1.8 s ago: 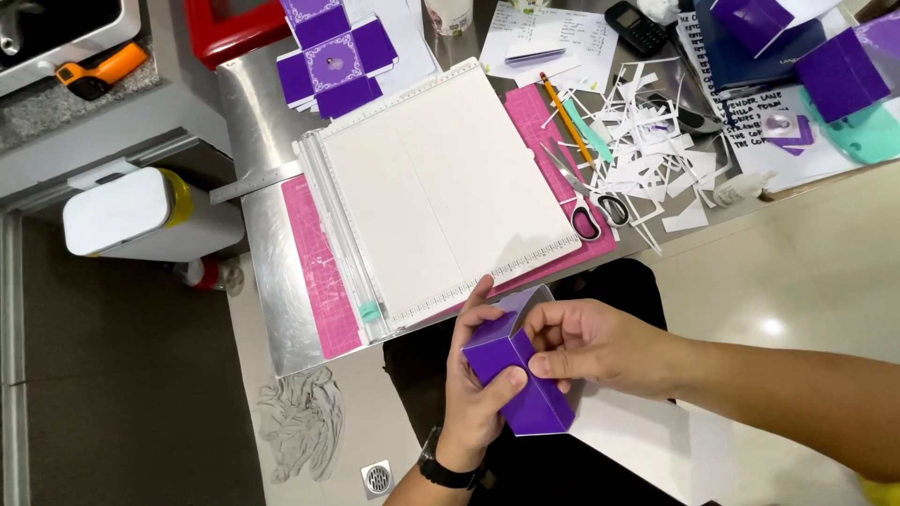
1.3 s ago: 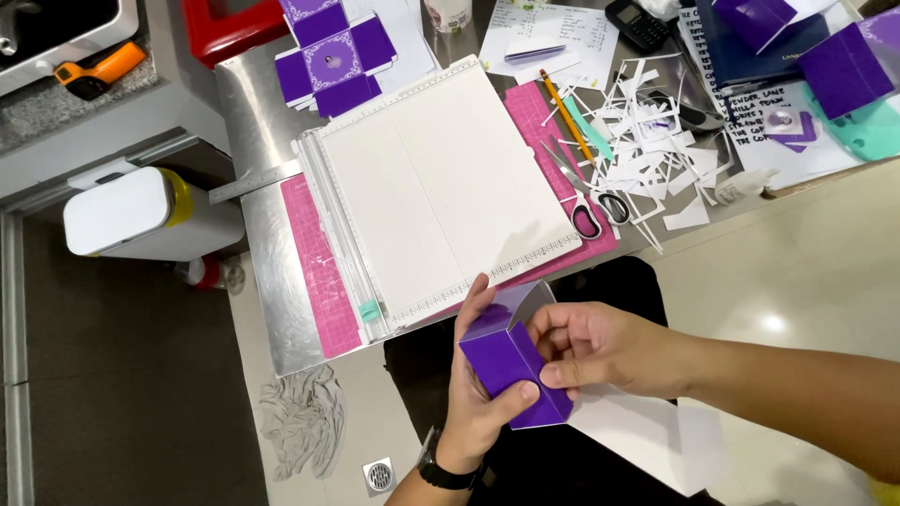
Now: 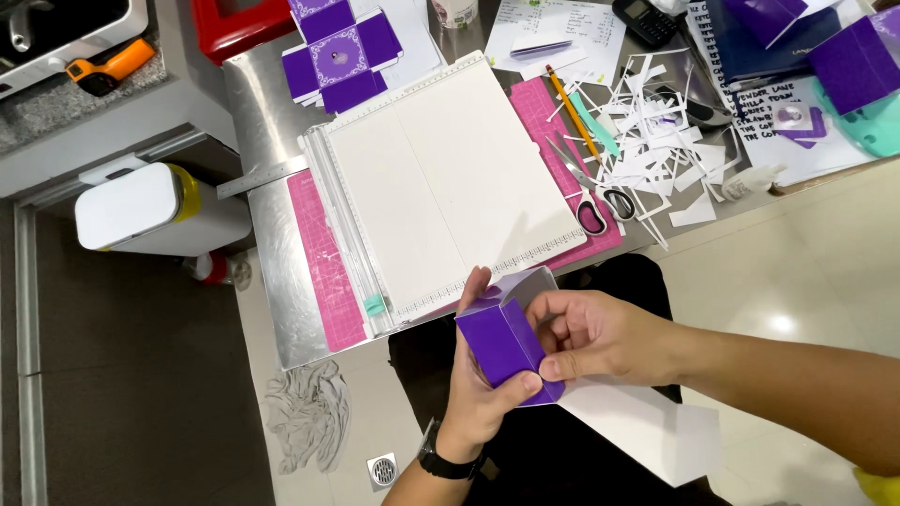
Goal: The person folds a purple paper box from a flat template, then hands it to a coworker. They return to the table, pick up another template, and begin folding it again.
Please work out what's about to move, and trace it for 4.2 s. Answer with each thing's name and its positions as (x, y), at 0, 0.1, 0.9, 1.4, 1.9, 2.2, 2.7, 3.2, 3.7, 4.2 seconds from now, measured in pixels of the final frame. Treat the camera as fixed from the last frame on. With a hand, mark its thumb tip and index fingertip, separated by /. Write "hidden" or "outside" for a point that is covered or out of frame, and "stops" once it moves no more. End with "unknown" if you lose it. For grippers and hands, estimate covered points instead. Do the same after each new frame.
purple paper box with open white lid: (509, 343) (509, 343) (507, 342) (514, 341) (520, 352) (517, 352) (505, 340) (498, 368) (490, 366) (478, 332)
left hand: (535, 374)/(481, 275) (536, 376)/(482, 276) (545, 390)/(474, 272) (524, 367)/(483, 295) (500, 358)/(462, 284) (512, 383)/(469, 265) (534, 380)/(462, 283) (510, 430)/(432, 403) (496, 409)/(425, 425) (531, 382)/(417, 396)
right hand: (539, 374)/(526, 345) (538, 375)/(525, 346) (539, 388)/(518, 352) (533, 355)/(514, 334) (527, 367)/(511, 336) (527, 367)/(509, 342) (537, 376)/(511, 337) (656, 430)/(640, 367) (708, 374)/(708, 362) (535, 429)/(558, 281)

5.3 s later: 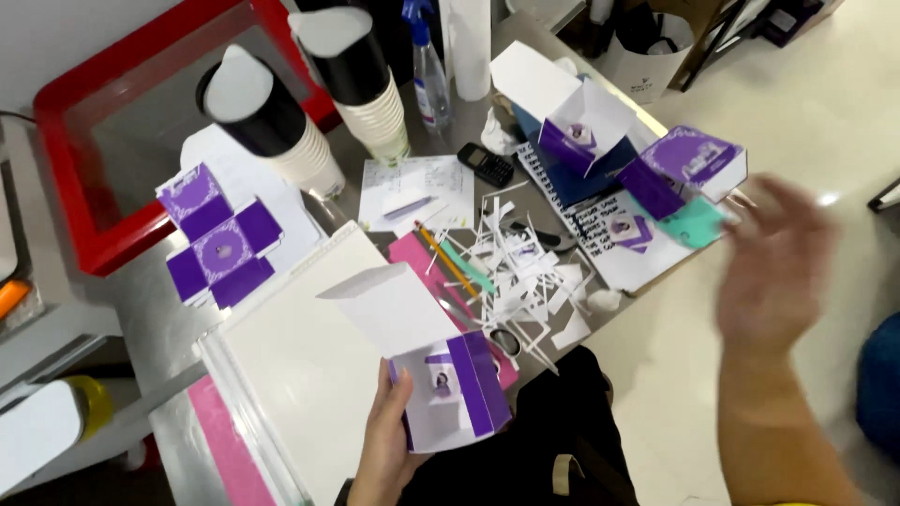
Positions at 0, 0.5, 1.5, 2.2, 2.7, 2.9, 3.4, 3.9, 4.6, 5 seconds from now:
purple paper box with open white lid: (447, 389) (544, 195) (528, 198) (560, 136) (558, 144) (575, 129) (676, 79) outside outside outside
second purple paper box with open white lid: (582, 132) (582, 132) (582, 132) (582, 132) (575, 164) (592, 149) (706, 67) outside outside outside
purple paper box with patterned lid: (682, 171) (682, 171) (682, 171) (682, 171) (655, 175) (687, 166) outside outside outside outside
left hand: (405, 368)/(412, 344) (516, 153)/(523, 166) (485, 153)/(488, 180) (567, 130)/(529, 133) (558, 131)/(545, 143) (592, 103)/(534, 127) (681, 52)/(651, 63) outside outside outside
right hand: (792, 240)/(800, 195) (761, 209)/(775, 159) (784, 247)/(808, 189) (705, 200)/(658, 121) (684, 202)/(649, 130) (720, 208)/(695, 116) outside outside outside outside

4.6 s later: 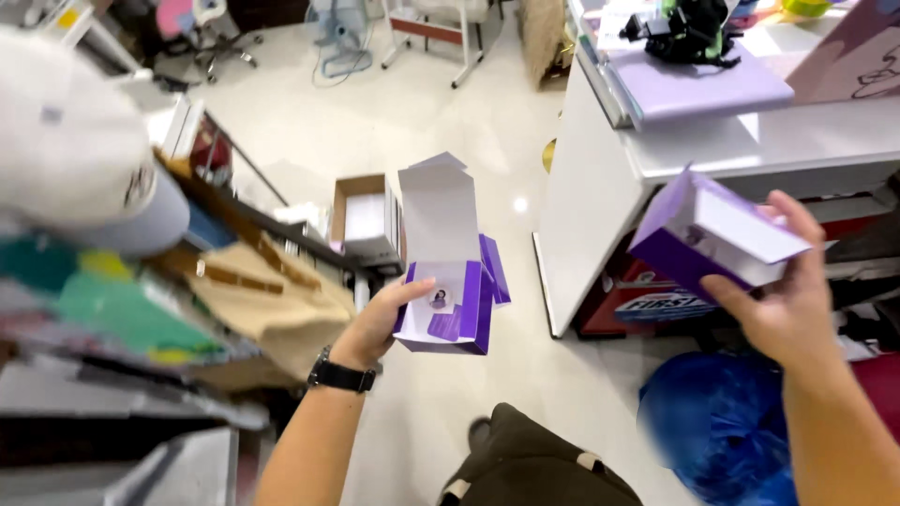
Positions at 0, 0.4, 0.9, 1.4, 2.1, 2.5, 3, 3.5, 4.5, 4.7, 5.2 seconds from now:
purple paper box with open white lid: (443, 305) (428, 147) outside outside outside outside outside outside outside outside outside
second purple paper box with open white lid: (491, 271) (477, 119) outside outside outside outside outside outside stops
purple paper box with patterned lid: (714, 239) (801, 145) (812, 12) outside outside outside outside outside outside outside outside
left hand: (437, 282)/(453, 280) (422, 129)/(438, 144) outside/(502, 6) outside outside outside outside outside outside outside outside
right hand: (714, 283)/(774, 200) (809, 183)/(841, 144) (814, 55)/(856, 27) outside outside outside outside outside outside outside outside

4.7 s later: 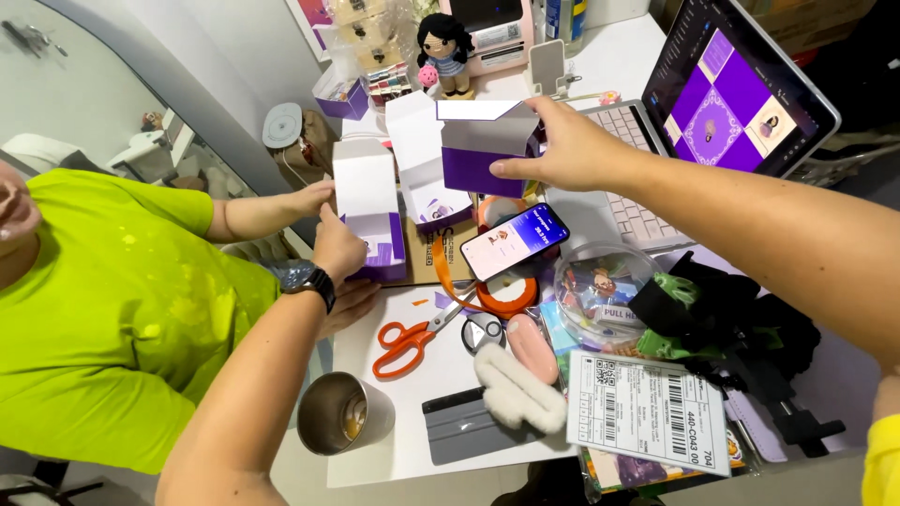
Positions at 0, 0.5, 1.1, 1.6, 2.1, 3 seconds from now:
purple paper box with open white lid: (373, 242) (368, 223) (363, 213) hidden hidden hidden
purple paper box with patterned lid: (487, 146) (430, 228) (395, 274) (434, 265) hidden hidden
left hand: (359, 246)/(323, 206) (362, 195)/(330, 194) (331, 244)/(301, 225) (439, 287)/(437, 203) outside outside
right hand: (497, 173)/(523, 112) (449, 255)/(451, 180) (426, 308)/(408, 232) (570, 332)/(542, 225) outside outside

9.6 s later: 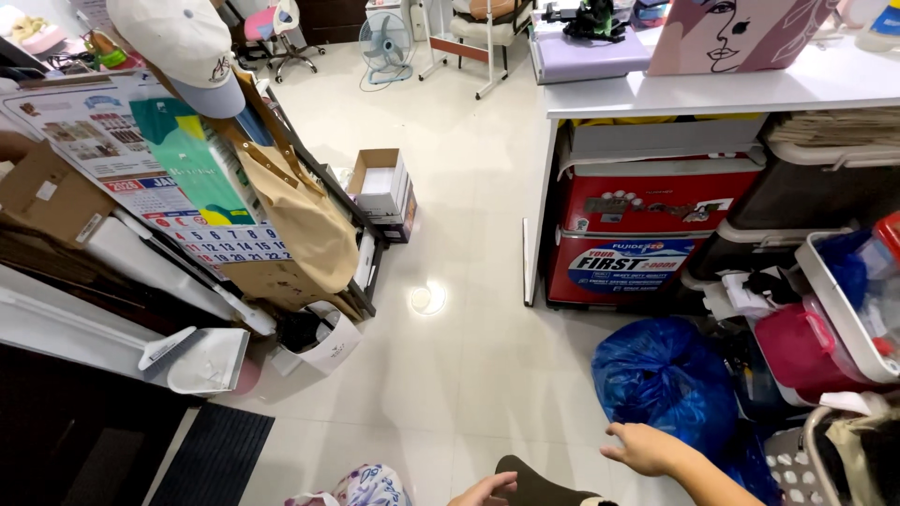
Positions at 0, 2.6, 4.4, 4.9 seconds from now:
right hand: (602, 449)/(608, 433) (611, 468)/(617, 450) unknown

